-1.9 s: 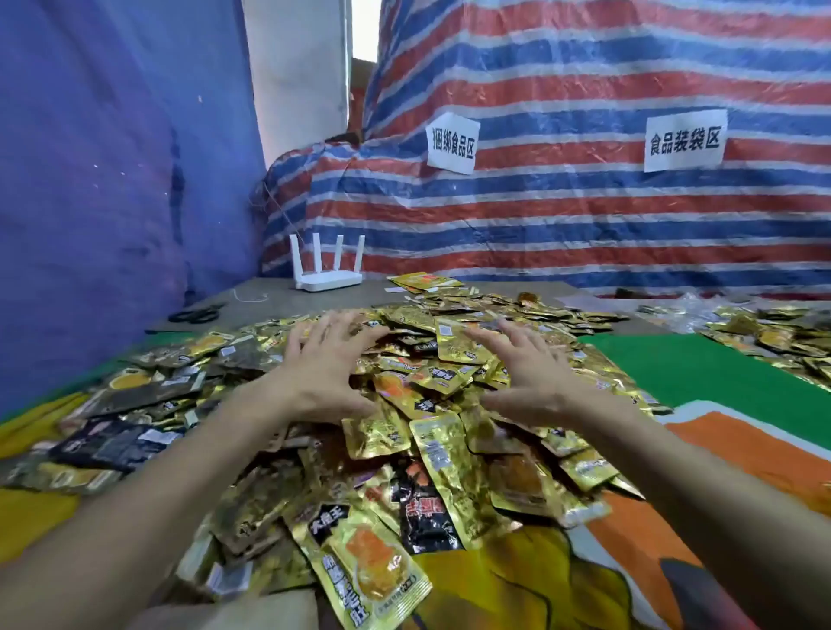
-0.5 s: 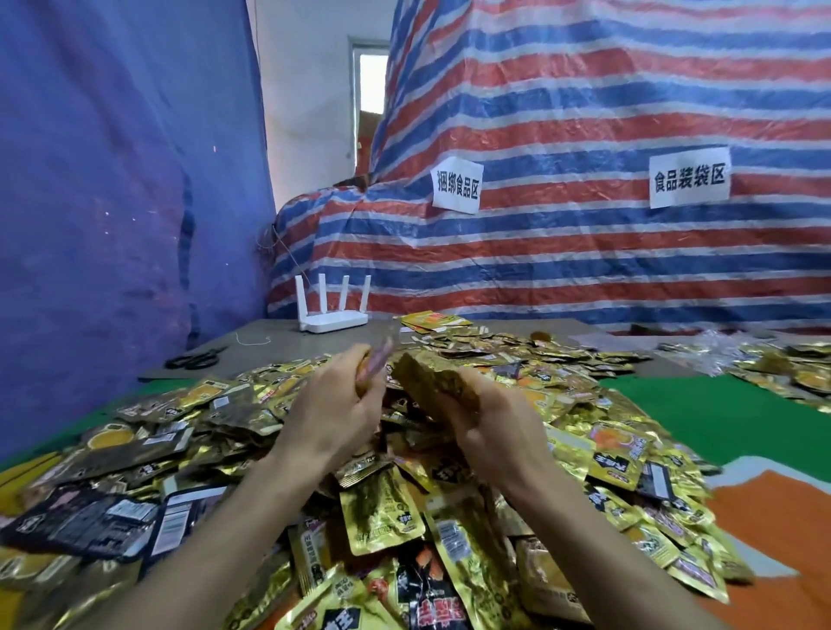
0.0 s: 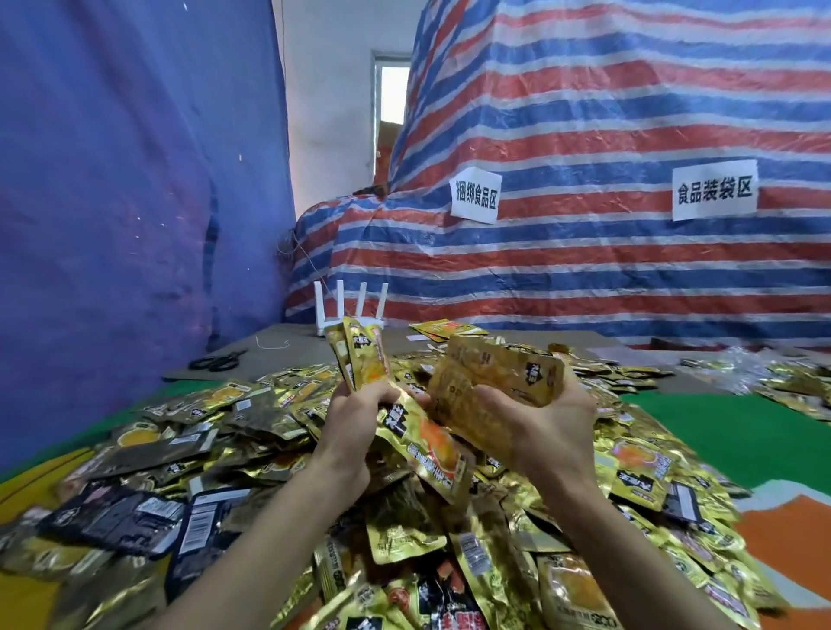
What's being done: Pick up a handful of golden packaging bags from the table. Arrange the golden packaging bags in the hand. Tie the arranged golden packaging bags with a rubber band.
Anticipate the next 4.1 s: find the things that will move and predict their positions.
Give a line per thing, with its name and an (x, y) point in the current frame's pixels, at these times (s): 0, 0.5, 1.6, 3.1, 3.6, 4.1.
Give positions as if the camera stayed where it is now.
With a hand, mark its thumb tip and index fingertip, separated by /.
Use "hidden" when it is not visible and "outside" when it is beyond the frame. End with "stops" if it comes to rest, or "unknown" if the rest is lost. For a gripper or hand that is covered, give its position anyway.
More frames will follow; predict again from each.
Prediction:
bundle of golden packaging bags: (441, 396) (429, 386) (444, 422) (527, 456) (524, 473) (486, 457)
left hand: (404, 388)/(422, 398) (460, 375)/(432, 363) (469, 501)/(459, 435) (556, 506)/(535, 446) (539, 523)/(549, 492) (538, 512)/(542, 460)
right hand: (475, 388)/(502, 368) (436, 399)/(446, 428) (398, 455)/(427, 388) (615, 484)/(613, 477) outside (713, 466)/(725, 483)

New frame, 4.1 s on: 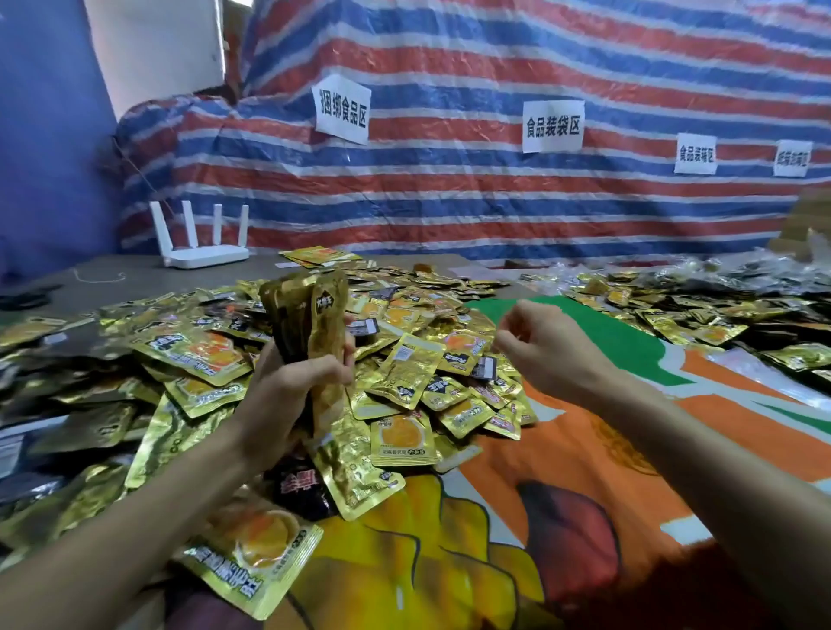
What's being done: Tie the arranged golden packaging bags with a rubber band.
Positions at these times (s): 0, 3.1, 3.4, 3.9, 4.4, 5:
bundle of golden packaging bags: (312, 340) (303, 299) (306, 310) (288, 313) (278, 326) (275, 362)
yellow rubber band: hidden (320, 337) (330, 324) (305, 311) hidden hidden
left hand: (354, 376)/(363, 338) (335, 332)/(324, 336) (318, 346)/(307, 347) (270, 301)/(269, 314) (302, 311)/(268, 274) (258, 298)/(273, 296)
right hand: (493, 331)/(500, 342) (310, 330)/(340, 321) (351, 337)/(337, 324) (328, 343)/(316, 336) (302, 352)/(292, 329) (291, 386)/(266, 358)

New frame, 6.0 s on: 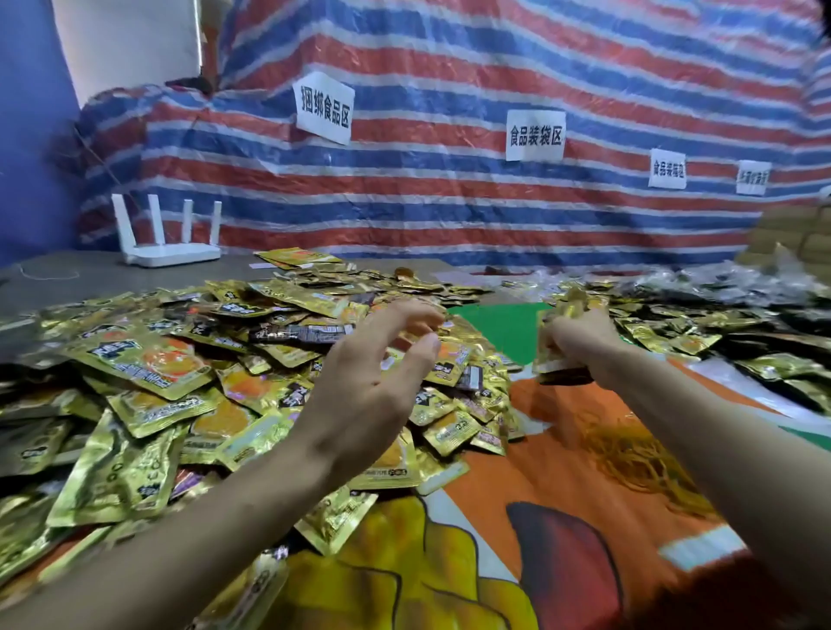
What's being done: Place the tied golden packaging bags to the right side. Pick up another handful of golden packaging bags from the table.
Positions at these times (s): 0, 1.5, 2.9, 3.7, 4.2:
bundle of golden packaging bags: (562, 343) (578, 365) stops
bundle of golden packaging bags: hidden hidden (324, 313) (317, 352) (290, 332)
left hand: (434, 337)/(452, 320) (242, 530)/(333, 454) (227, 276)/(237, 302) (323, 379)/(293, 293) (278, 335)/(283, 315)
right hand: (551, 338)/(554, 335) (368, 436)/(355, 384) (388, 309)/(386, 319) (297, 317)/(295, 327) (319, 271)/(261, 307)

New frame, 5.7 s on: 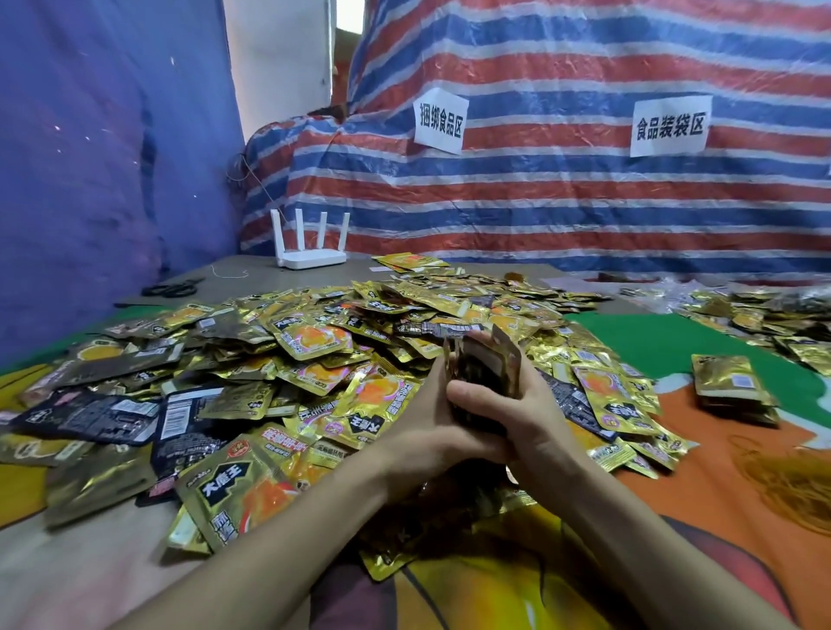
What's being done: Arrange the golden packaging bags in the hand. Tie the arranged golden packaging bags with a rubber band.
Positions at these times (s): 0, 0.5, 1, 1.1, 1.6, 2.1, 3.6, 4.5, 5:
bundle of golden packaging bags: (482, 396) (491, 429) (492, 430) (488, 435) (484, 434) (466, 427) (421, 402) (391, 390) (398, 390)
yellow rubber band: hidden hidden hidden hidden hidden hidden (487, 335) (406, 381) (420, 381)
right hand: (451, 399)/(455, 338) (447, 406)/(459, 325) (520, 347)/(517, 346) (582, 359)/(577, 365) (734, 432)/(746, 428) (694, 367)/(714, 383) (498, 332)/(477, 316) (402, 391)/(394, 352) (436, 401)/(429, 388)

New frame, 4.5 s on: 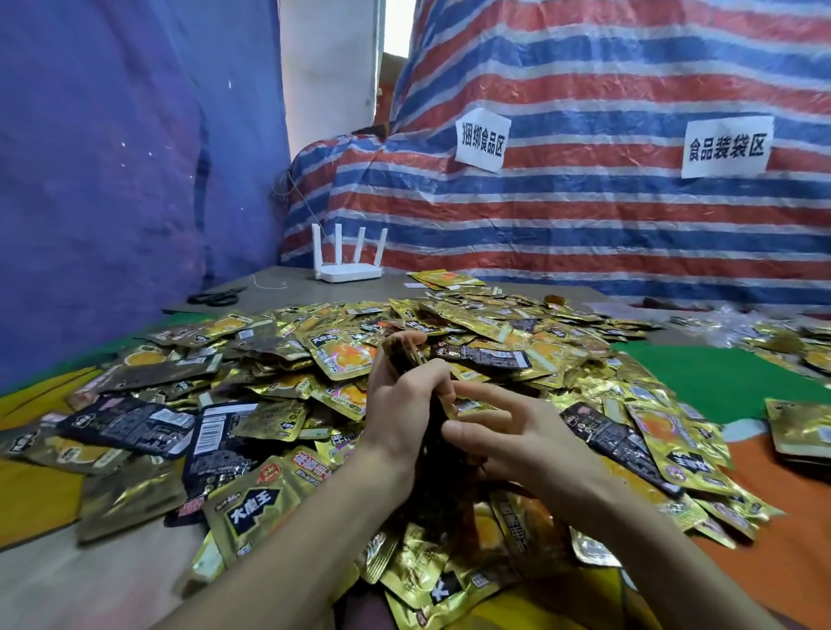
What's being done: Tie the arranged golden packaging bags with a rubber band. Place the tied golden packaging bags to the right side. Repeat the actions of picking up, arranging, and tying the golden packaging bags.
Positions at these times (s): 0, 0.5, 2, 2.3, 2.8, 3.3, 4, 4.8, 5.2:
bundle of golden packaging bags: (431, 422) (443, 425) (526, 491) (513, 485) (448, 451) (463, 453) (455, 443) (464, 416) (468, 413)
yellow rubber band: hidden hidden hidden (648, 436) (473, 410) (481, 414) (505, 380) (460, 397) (451, 407)
left hand: (450, 390)/(440, 354) (436, 387)/(440, 346) (539, 459)/(534, 366) (525, 450)/(528, 367) (474, 410)/(472, 380) (484, 416)/(489, 383) (470, 389)/(459, 349) (469, 367)/(435, 326) (454, 347)/(442, 336)
right hand: (444, 426)/(435, 380) (478, 435)/(470, 421) outside (642, 428)/(641, 430) (478, 410)/(475, 405) (486, 412)/(481, 419) (507, 397)/(494, 353) (465, 429)/(464, 361) (450, 454)/(466, 389)

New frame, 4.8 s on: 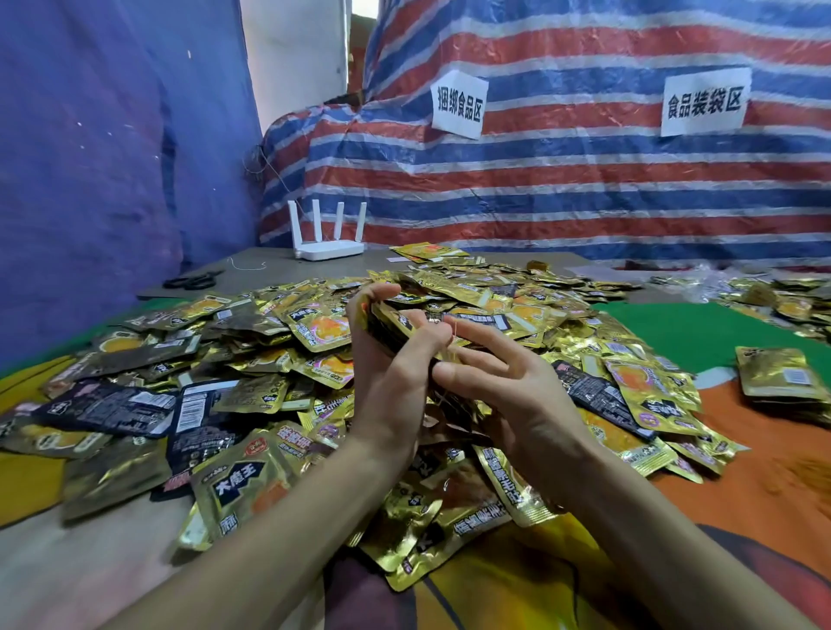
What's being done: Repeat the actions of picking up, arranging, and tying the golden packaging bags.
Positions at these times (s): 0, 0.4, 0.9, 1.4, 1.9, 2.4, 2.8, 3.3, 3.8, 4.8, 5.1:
bundle of golden packaging bags: (426, 364) (433, 364) (508, 399) (812, 329) outside outside stops
handful of golden packaging bags: hidden hidden hidden hidden hidden hidden (560, 429) (552, 441) (542, 430) (600, 444) (614, 429)
yellow rubber band: (435, 357) (428, 368) (493, 400) hidden hidden hidden hidden hidden hidden hidden hidden
left hand: (444, 327)/(409, 289) (429, 309)/(417, 300) (526, 333)/(489, 314) (711, 400)/(694, 353) (656, 408)/(658, 400) (537, 389)/(530, 353) (495, 481)/(496, 399) (554, 487)/(508, 406) (505, 435)/(517, 372) (560, 449)/(501, 387) (546, 451)/(513, 405)
right hand: (439, 385)/(438, 322) (426, 411)/(443, 351) (480, 425)/(477, 348) (738, 311)/(796, 319) (821, 383)/outside (582, 337)/(612, 308) (542, 451)/(562, 363) (537, 449)/(579, 429) (539, 413)/(560, 414) (641, 438)/(634, 404) (661, 404)/(644, 372)

